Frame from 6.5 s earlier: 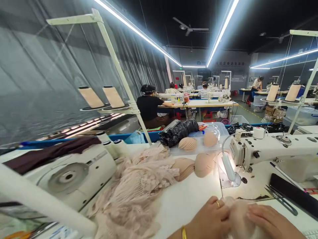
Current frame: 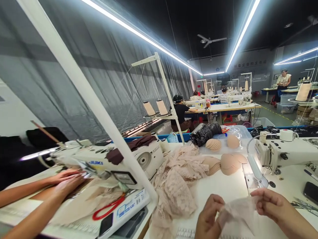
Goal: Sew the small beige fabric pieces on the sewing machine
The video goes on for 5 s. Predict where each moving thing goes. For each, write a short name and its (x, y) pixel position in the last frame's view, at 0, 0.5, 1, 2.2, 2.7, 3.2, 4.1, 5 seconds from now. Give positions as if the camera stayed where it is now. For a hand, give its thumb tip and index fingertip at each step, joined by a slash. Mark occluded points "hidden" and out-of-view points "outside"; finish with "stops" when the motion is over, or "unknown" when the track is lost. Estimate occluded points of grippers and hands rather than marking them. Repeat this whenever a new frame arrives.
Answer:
sheer beige fabric piece: (239, 216) (238, 205) (236, 197) hidden hidden (222, 200) (233, 182) (228, 187)
beige foam bra pad: hidden hidden (223, 165) hidden hidden (239, 202) (240, 187) hidden

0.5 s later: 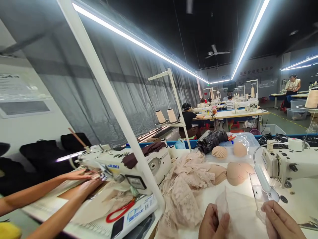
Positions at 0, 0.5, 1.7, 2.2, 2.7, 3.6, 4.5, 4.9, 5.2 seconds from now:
sheer beige fabric piece: (245, 218) (244, 209) hidden hidden (228, 210) (240, 191) (235, 197) stops
beige foam bra pad: hidden (229, 173) hidden hidden (247, 215) (247, 198) hidden hidden hidden

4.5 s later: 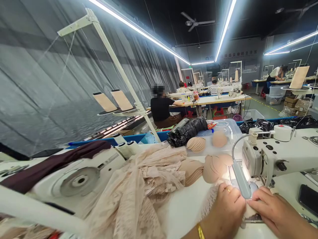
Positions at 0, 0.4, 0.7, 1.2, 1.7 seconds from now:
sheer beige fabric piece: (213, 199) (212, 200) (213, 199) (215, 182) (216, 181)
left hand: (242, 204)/(240, 210) (246, 206)/(241, 208) (248, 208)/(242, 207) (247, 204)/(241, 197) (247, 199)/(244, 196)
right hand: (263, 207)/(247, 206) (263, 206)/(251, 208) (262, 205)/(249, 203) (261, 200)/(250, 194) (265, 203)/(250, 199)

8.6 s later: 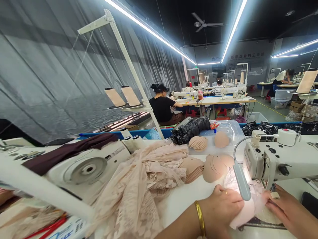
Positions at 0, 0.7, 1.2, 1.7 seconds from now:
beige foam bra pad: (243, 212) (245, 208) (244, 205) (242, 201)
left hand: outside/(238, 217) (237, 206)/(243, 207) (239, 205)/(239, 205) (237, 204)/(239, 204)
right hand: (267, 204)/(260, 197) (261, 203)/(252, 195) (259, 206)/(252, 195) (263, 202)/(259, 195)

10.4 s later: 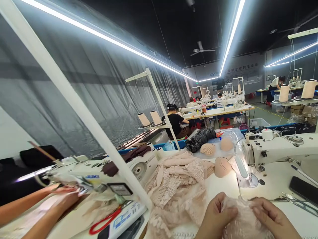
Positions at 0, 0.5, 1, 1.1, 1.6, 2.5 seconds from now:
sheer beige fabric piece: (242, 218) (242, 214) (241, 211) (242, 212) (244, 222) (245, 213)
beige foam bra pad: hidden (208, 172) (203, 153) (211, 165) (245, 207) (238, 194)
left hand: (237, 213)/(228, 211) (212, 166)/(211, 161) (207, 152)/(205, 151) (213, 158)/(214, 164) (253, 221)/(250, 191) (241, 216)/(238, 212)

